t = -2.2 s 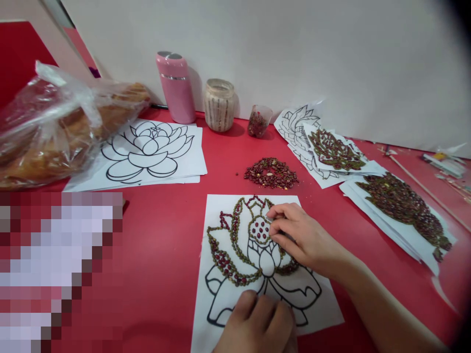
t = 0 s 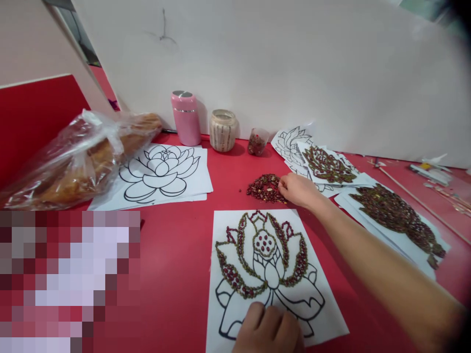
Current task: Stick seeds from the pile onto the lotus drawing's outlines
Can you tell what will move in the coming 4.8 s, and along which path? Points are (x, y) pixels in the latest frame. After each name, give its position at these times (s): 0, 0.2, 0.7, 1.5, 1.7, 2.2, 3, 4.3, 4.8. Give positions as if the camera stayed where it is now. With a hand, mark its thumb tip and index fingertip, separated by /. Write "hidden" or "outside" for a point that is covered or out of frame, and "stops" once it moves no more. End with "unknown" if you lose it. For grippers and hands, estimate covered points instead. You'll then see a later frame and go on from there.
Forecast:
small dark seed: (280, 186) (285, 178) (277, 241) (275, 244) (274, 243) (276, 242) (277, 240) (276, 244) (275, 244)
right hand: (282, 185)/(283, 191) (287, 181)/(285, 185) (285, 242)/(283, 247) (281, 243)/(279, 249) (282, 243)/(278, 247) (283, 243)/(279, 247) (284, 240)/(281, 246) (284, 244)/(280, 249) (281, 241)/(279, 248)

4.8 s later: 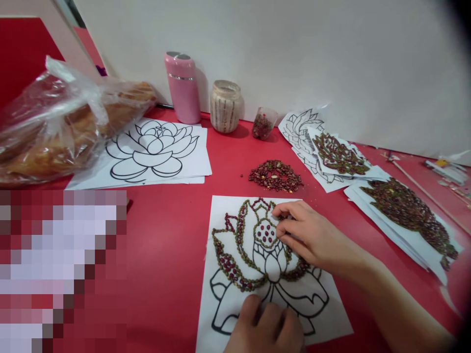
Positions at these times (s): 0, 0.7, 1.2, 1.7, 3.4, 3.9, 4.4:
small dark seed: hidden (292, 175) (289, 177) (292, 174) (278, 233) stops
right hand: (285, 233)/(282, 240) (297, 177)/(293, 178) (290, 177)/(294, 183) (294, 176)/(296, 181) (287, 234)/(279, 237) (287, 234)/(276, 235) (289, 234)/(284, 237)

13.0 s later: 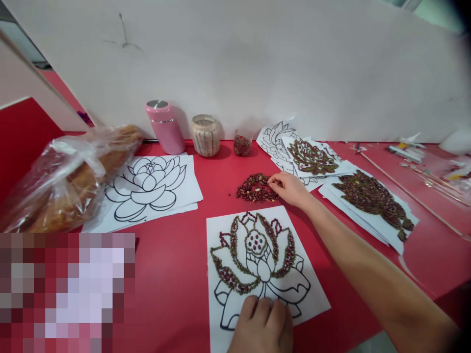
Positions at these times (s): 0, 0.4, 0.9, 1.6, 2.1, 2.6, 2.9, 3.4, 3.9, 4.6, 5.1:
small dark seed: (269, 182) (260, 201) (264, 198) (273, 231) (267, 239) (261, 237) (261, 236) hidden hidden hidden hidden
left hand: (296, 320)/(289, 314) (277, 311)/(286, 317) (303, 349)/(290, 314) (321, 339)/(309, 321) (320, 336)/(306, 311) (317, 336)/(305, 314) (316, 335)/(304, 316) (315, 334)/(305, 314) (315, 331)/(303, 313) (313, 329)/(302, 315) (312, 331)/(304, 311)
right hand: (272, 184)/(270, 186) (264, 201)/(264, 203) (266, 198)/(266, 201) (281, 232)/(274, 232) (275, 242)/(268, 242) (271, 242)/(266, 245) (272, 242)/(267, 243) (273, 241)/(264, 237) (273, 243)/(275, 248) (273, 242)/(274, 248) (276, 241)/(268, 227)

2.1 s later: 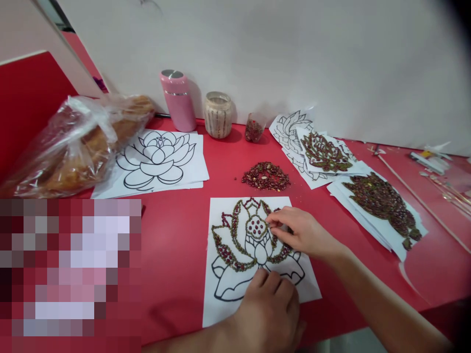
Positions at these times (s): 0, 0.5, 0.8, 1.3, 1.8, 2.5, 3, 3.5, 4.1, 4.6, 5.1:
left hand: (306, 319)/(296, 295) (303, 318)/(295, 298) (303, 317)/(294, 299) (302, 316)/(294, 298) (302, 314)/(292, 296) (300, 312)/(291, 298) (299, 313)/(294, 295) (300, 314)/(291, 296) (297, 308)/(292, 295) stops
right hand: (276, 228)/(268, 227) (271, 228)/(266, 230) (272, 228)/(267, 228) (273, 227)/(265, 222) (272, 229)/(274, 235) (273, 228)/(273, 234) (276, 228)/(270, 214) (273, 228)/(273, 234) (275, 229)/(275, 235) (278, 225)/(275, 229) (272, 226)/(271, 232)

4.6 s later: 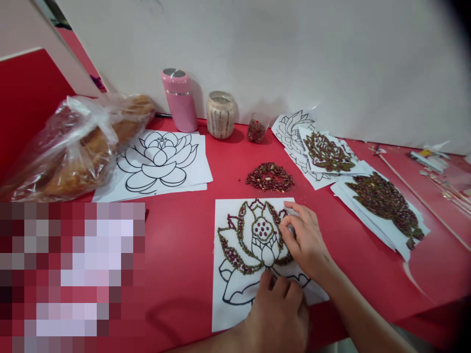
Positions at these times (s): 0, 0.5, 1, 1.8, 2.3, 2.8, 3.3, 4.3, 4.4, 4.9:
left hand: (306, 310)/(301, 299) (306, 310)/(298, 303) (305, 308)/(299, 303) (301, 302)/(300, 304) (304, 307)/(300, 299) (302, 304)/(298, 296) (301, 298)/(296, 299) (291, 284)/(294, 296) stops
right hand: (285, 227)/(282, 231) (279, 229)/(278, 234) (280, 229)/(280, 236) (278, 229)/(280, 225) (280, 224)/(280, 217) (279, 230)/(279, 228) (278, 229)/(278, 232) (281, 179)/(278, 182) (280, 179)/(278, 181) (279, 186)/(277, 189)

